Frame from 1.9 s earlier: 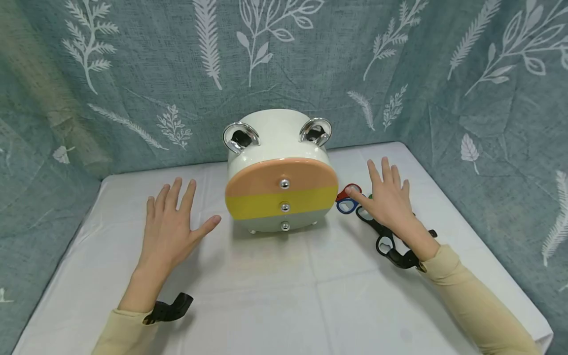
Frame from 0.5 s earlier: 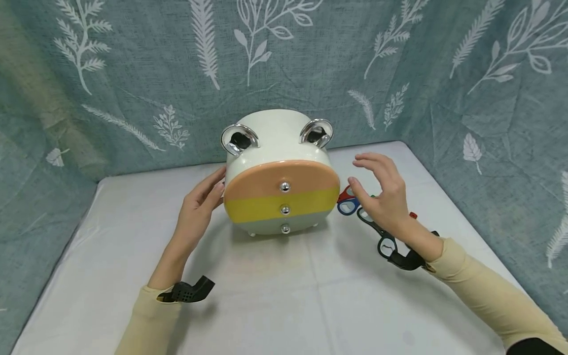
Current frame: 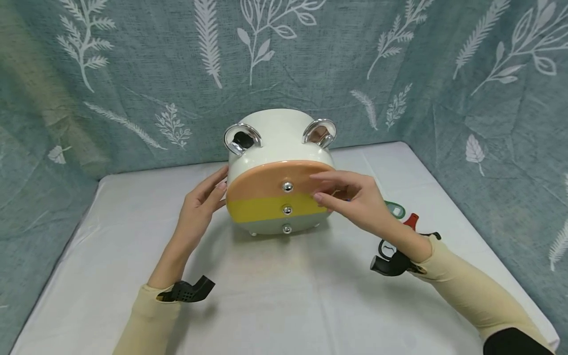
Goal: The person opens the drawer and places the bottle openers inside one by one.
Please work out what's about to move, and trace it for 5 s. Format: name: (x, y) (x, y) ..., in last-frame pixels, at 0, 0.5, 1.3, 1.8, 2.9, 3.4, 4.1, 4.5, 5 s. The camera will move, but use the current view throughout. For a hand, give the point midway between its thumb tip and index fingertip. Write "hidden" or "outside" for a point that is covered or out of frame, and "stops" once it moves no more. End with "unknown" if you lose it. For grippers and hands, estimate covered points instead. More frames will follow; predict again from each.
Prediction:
orange drawer with silver knob: (284, 180) (284, 180) (283, 182) (283, 186) (288, 202) stops
right hand: (303, 190) (280, 190) (274, 189) (275, 194) (281, 222) (286, 224) (362, 188) (373, 207) (375, 227)

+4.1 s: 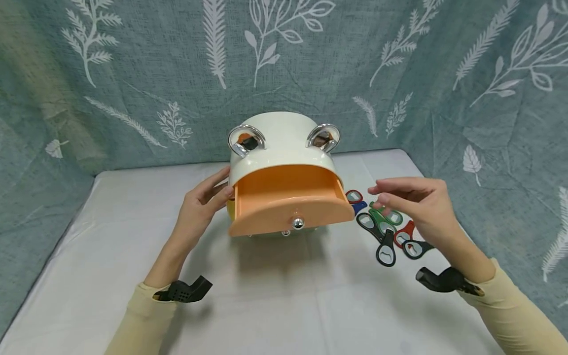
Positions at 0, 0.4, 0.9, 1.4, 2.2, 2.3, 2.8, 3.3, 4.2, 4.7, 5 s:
black bottle opener: (386, 249) (386, 249) (387, 249) (386, 253) (370, 238) (370, 236) (371, 228) (376, 213) (370, 168) (341, 172) (319, 178)
right hand: (364, 193) (373, 213) (374, 232) (374, 235) (370, 230) (370, 228) (373, 219) (378, 207) (378, 171) (353, 170) (333, 174)

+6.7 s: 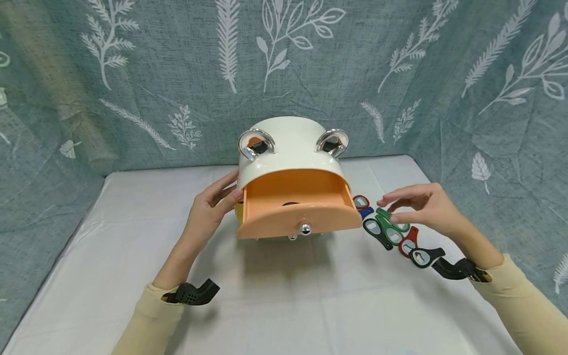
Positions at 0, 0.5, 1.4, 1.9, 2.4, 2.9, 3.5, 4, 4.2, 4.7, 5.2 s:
black bottle opener: (426, 256) (426, 256) (425, 257) (424, 256) (424, 257) (428, 259) (426, 244) (423, 241) (417, 239) (401, 229) (390, 216)
right hand: (374, 208) (409, 223) (413, 243) (409, 248) (406, 249) (406, 245) (406, 233) (402, 229) (397, 227) (383, 219) (373, 207)

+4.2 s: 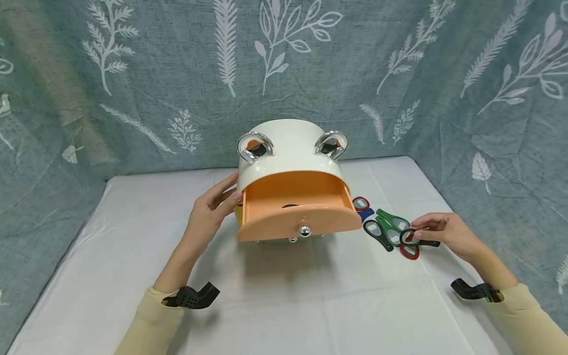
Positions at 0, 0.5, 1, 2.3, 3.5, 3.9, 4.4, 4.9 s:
black bottle opener: (418, 240) (402, 231) (390, 217) (368, 186) (282, 208) stops
right hand: (398, 228) (383, 220) (373, 208) (355, 176) (313, 179) (362, 193) (396, 224) (398, 236)

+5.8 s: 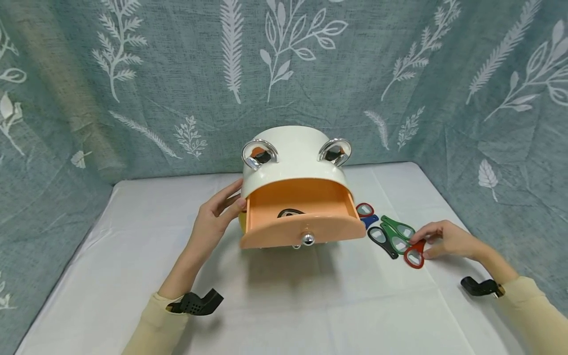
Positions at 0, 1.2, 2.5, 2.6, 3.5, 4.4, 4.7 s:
red bottle opener: (415, 254) (415, 252) (402, 232) (399, 230) (390, 204) (353, 183) (336, 185)
right hand: (401, 247) (398, 248) (387, 229) (385, 228) (378, 207) (344, 185) (328, 185)

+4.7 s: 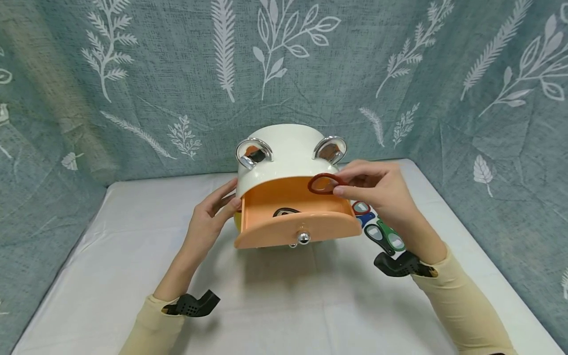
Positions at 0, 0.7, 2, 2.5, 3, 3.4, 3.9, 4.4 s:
red bottle opener: (330, 183) (316, 192) (321, 199) stops
right hand: (323, 184) (310, 188) (297, 233) (289, 236) (287, 238) (287, 237) (286, 237) (287, 232)

